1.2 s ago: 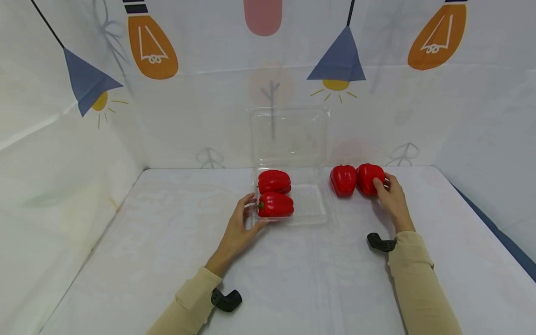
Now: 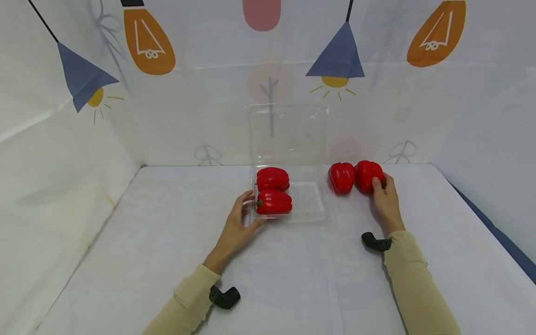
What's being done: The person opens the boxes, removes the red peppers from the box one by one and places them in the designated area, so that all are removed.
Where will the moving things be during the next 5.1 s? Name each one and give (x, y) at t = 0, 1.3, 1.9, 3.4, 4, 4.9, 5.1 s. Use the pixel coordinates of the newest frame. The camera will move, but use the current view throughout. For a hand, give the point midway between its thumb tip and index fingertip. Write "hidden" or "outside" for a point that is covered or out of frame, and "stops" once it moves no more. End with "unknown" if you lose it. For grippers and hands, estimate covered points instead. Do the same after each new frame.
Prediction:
right hand: (386, 174) (398, 165) (368, 159) (305, 190) (290, 199) (279, 202) (279, 203)

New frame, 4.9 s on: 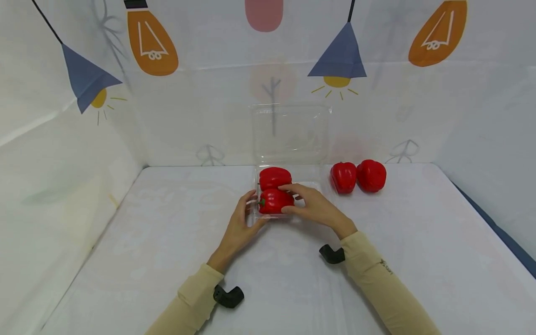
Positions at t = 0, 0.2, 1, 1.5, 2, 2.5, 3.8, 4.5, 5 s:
red bell pepper: (276, 202) (276, 202) (279, 200) (279, 199) (280, 198) (283, 196) (308, 185) (320, 184) (332, 185)
right hand: (282, 202) (281, 203) (282, 202) (282, 200) (284, 199) (287, 194) (311, 185) (326, 183) (340, 184)

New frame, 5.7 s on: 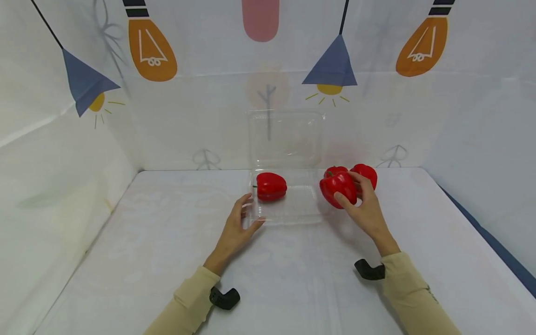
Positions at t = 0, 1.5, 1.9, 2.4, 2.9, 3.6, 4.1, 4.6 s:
red bell pepper: (338, 190) (348, 201) (347, 204) stops
right hand: (345, 186) (355, 194) stops

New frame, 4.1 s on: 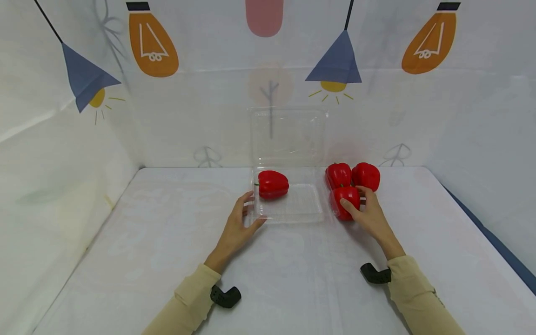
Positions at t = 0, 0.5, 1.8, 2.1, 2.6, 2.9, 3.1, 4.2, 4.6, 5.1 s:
right hand: (354, 196) (354, 194) (332, 191) (317, 192) (301, 194) (289, 192) (283, 191) (263, 185) (265, 187) (268, 189)

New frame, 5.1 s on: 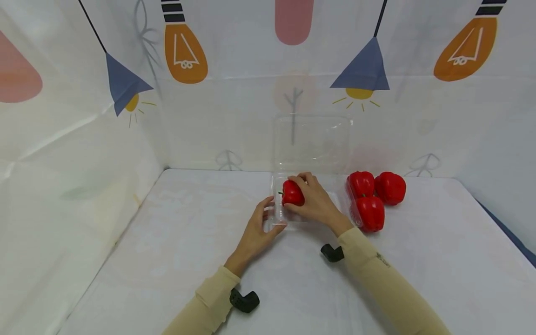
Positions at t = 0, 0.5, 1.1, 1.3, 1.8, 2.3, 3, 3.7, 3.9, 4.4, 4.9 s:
red bell pepper: (294, 193) (302, 193) (312, 194) (316, 195) (331, 195) (343, 195) (361, 192) (369, 190) (371, 190) (380, 190) (394, 190)
right hand: (289, 194) (297, 195) (307, 196) (311, 196) (327, 196) (340, 195) (360, 192) (371, 189) (374, 189) (384, 186) (397, 185)

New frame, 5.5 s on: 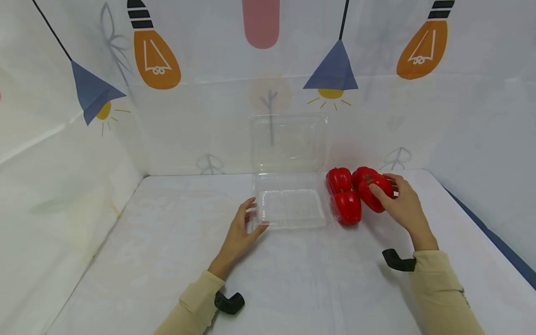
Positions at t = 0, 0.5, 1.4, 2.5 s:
red bell pepper: (376, 193) (377, 203) (376, 208) (376, 209)
clear plastic clamshell box: (290, 195) (290, 195) (293, 196) (297, 223)
right hand: (384, 182) (387, 192) stops

